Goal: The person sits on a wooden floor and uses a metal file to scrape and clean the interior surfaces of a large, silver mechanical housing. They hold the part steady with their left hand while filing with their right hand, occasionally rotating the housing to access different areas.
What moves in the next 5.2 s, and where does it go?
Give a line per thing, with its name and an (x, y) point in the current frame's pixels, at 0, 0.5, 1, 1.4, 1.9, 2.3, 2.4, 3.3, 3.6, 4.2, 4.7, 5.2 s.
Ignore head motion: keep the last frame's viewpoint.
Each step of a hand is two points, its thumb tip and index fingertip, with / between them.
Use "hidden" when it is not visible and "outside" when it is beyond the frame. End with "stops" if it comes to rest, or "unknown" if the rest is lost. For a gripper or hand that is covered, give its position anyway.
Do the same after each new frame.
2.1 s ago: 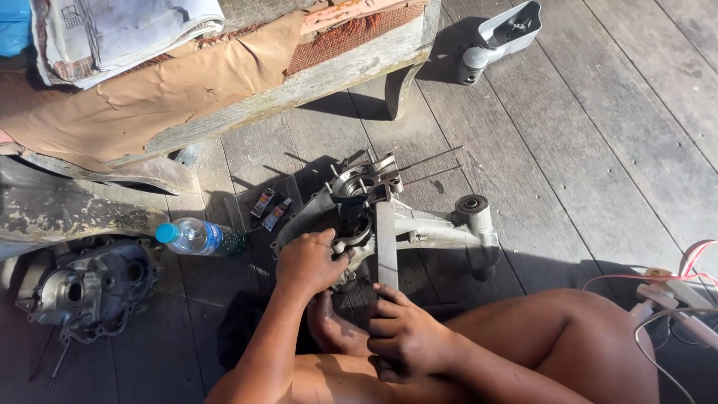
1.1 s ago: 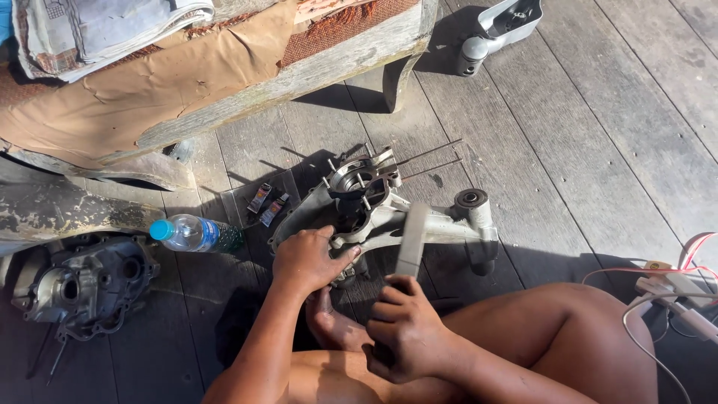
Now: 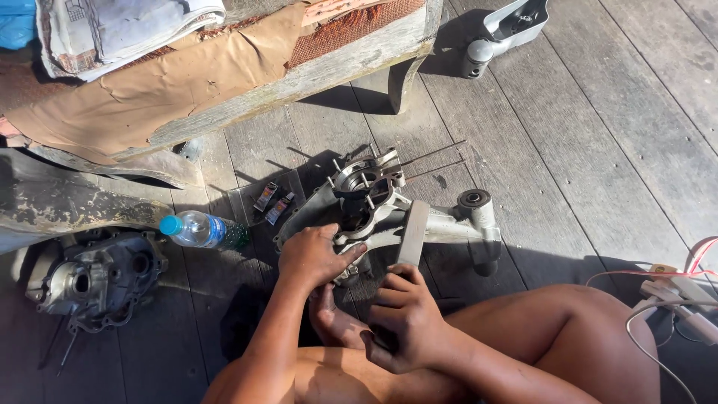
flat metal file: (411, 249) (401, 253) (393, 227) (399, 229) (412, 219) (400, 216) (394, 238) (388, 249) (397, 241) (400, 215) (415, 213) (429, 228)
left hand: (364, 250)/(331, 248) (361, 253)/(331, 249) (347, 227)/(344, 239) (354, 225)/(348, 230) (358, 223)/(344, 221) (361, 224)/(350, 222) (361, 224)/(350, 219) (365, 226)/(351, 229) (362, 222)/(351, 228) (357, 221)/(350, 228) (358, 226)/(346, 227) (360, 228)/(338, 243)
right hand: (365, 334)/(378, 332) (372, 355)/(387, 350) (371, 321)/(369, 310) (352, 311)/(359, 308) (369, 298)/(372, 287) (354, 304)/(363, 292) (356, 329)/(359, 323) (353, 344)/(361, 340) (357, 328)/(369, 327) (360, 303)/(368, 295) (378, 299)/(386, 293) (392, 319)/(396, 311)

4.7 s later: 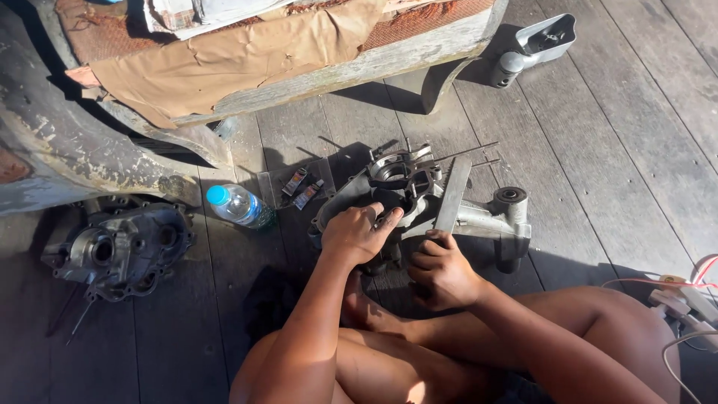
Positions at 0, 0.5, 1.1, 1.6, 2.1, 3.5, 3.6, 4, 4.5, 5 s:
flat metal file: (450, 205) (463, 220) (462, 219) (488, 211) (473, 213) (477, 222) (474, 213) (473, 223) (467, 230) (474, 224)
left hand: (398, 211)/(378, 216) (397, 215)/(371, 229) (397, 226)/(370, 225) (392, 229)/(370, 227) (392, 231)/(364, 224) (390, 232)/(364, 236) (393, 231)/(366, 236) (392, 230)/(365, 227) stops
right hand: (408, 284)/(416, 278) (421, 303)/(427, 295) (434, 304)/(434, 298) (472, 269)/(470, 260) (458, 288)/(461, 276) (480, 299)/(478, 291) (465, 275)/(471, 267) (477, 309)/(477, 297) (460, 325)/(466, 307) (465, 308)/(470, 299)

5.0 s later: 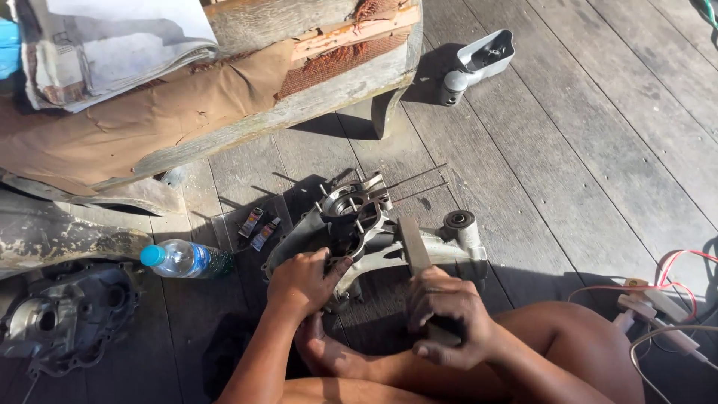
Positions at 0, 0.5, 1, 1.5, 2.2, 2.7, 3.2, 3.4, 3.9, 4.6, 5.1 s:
flat metal file: (417, 255) (421, 252) (425, 241) (427, 235) (424, 238) (421, 244) (420, 265) (422, 253) (441, 241) (448, 232) (443, 239)
left hand: (349, 262)/(324, 253) (350, 263)/(327, 257) (347, 279)/(332, 250) (346, 278)/(333, 250) (345, 277)/(328, 245) (346, 278)/(328, 252) (343, 276)/(325, 257) (346, 278)/(327, 249) (341, 276)/(329, 248) (341, 283)/(330, 255) (337, 285)/(329, 253)
right hand: (413, 349)/(420, 336) (409, 345)/(419, 326) (408, 301)/(420, 295) (409, 289)/(418, 281) (406, 302)/(421, 293) (405, 319)/(411, 311) (419, 367)/(425, 354) (405, 351)/(415, 341) (440, 310)/(438, 292) (482, 273)/(451, 260) (460, 298)/(433, 285)

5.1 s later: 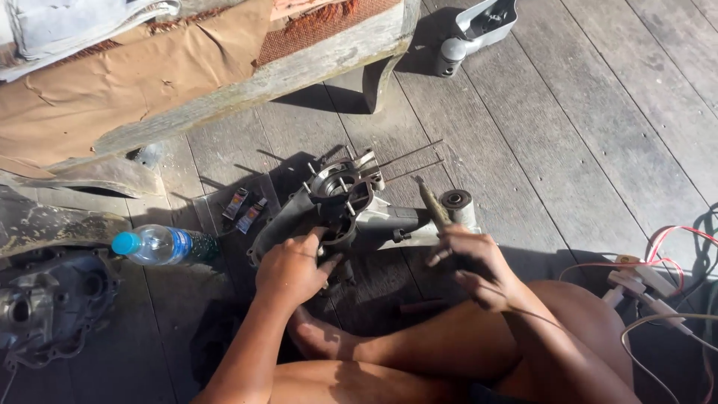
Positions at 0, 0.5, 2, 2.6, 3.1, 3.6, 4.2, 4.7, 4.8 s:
flat metal file: (440, 219) (441, 236) (455, 241) (445, 230) (451, 238) (448, 231) (434, 229) (456, 241) (461, 240)
large silver engine housing: (360, 217) (362, 219) (370, 229) (370, 228) (368, 221) (367, 219) (363, 223) (371, 222) (373, 224)
left hand: (331, 267)/(322, 235) (340, 257)/(316, 235) (332, 255)/(334, 215) (335, 272)/(315, 249) (326, 265)/(315, 243) (326, 263)/(316, 243) (324, 269)/(314, 250) (330, 268)/(317, 257) (330, 265)/(314, 247)
right hand: (457, 280)/(429, 266) (444, 330)/(425, 315) (472, 286)/(440, 275) (448, 278)/(426, 267) (454, 293)/(430, 258) (450, 278)/(424, 256) (426, 280)/(412, 267) (518, 283)/(456, 265) (579, 294)/(493, 265)

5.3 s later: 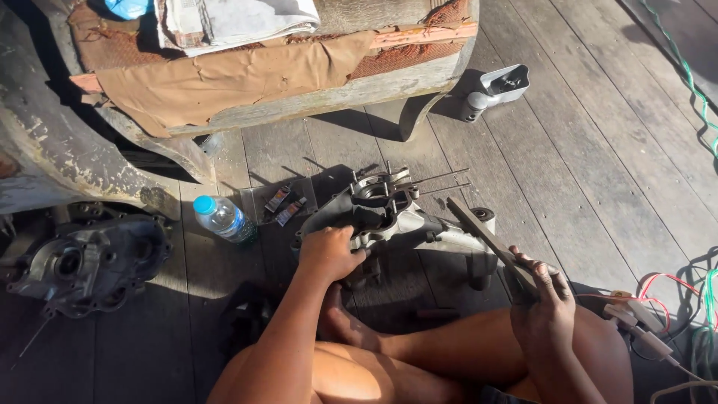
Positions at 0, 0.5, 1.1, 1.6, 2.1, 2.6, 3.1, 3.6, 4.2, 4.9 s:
flat metal file: (491, 244) (468, 241) (461, 235) (461, 233) (445, 228) (451, 242) (438, 225) (433, 262) (403, 254) (395, 231)
large silver engine housing: (394, 227) (388, 227) (390, 226) (391, 224) (393, 224) (392, 224) (393, 224) (389, 228) (387, 225) (383, 205)
left hand: (362, 252)/(343, 250) (361, 253)/(344, 248) (359, 256)/(344, 247) (357, 255)/(344, 243) (357, 255)/(345, 241) (360, 255)/(341, 247) (362, 249)/(344, 230) (355, 247)/(342, 233) (357, 250)/(342, 233) (354, 236)/(339, 223)
right hand: (541, 268)/(537, 268) (483, 280)/(488, 246) (488, 263)/(482, 239) (490, 267)/(484, 243) (471, 267)/(469, 239) (472, 288)/(473, 256) (439, 275)/(453, 259) (440, 280)/(451, 269) (420, 276)/(425, 264) (397, 264)/(409, 262)

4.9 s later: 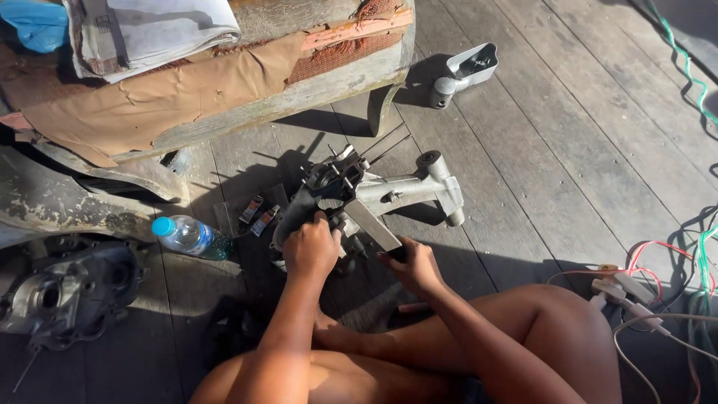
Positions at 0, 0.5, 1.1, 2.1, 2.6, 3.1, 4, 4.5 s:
flat metal file: (375, 227) (371, 243) (381, 240) (371, 238) (368, 237) (371, 248) (368, 278) (352, 248)
left hand: (335, 236)/(320, 225) (333, 234)/(320, 236) (310, 254)/(311, 241) (332, 247)/(320, 224) (329, 246)/(320, 224) (328, 256)/(323, 239) (326, 253)/(321, 242) (327, 271)/(317, 240)
right hand: (380, 260)/(393, 256) (383, 268)/(390, 266) (388, 268)/(395, 261) (379, 264)/(386, 259) (377, 264)/(382, 259) (385, 278)/(392, 263) (370, 319)/(384, 302) (360, 276)/(370, 259)

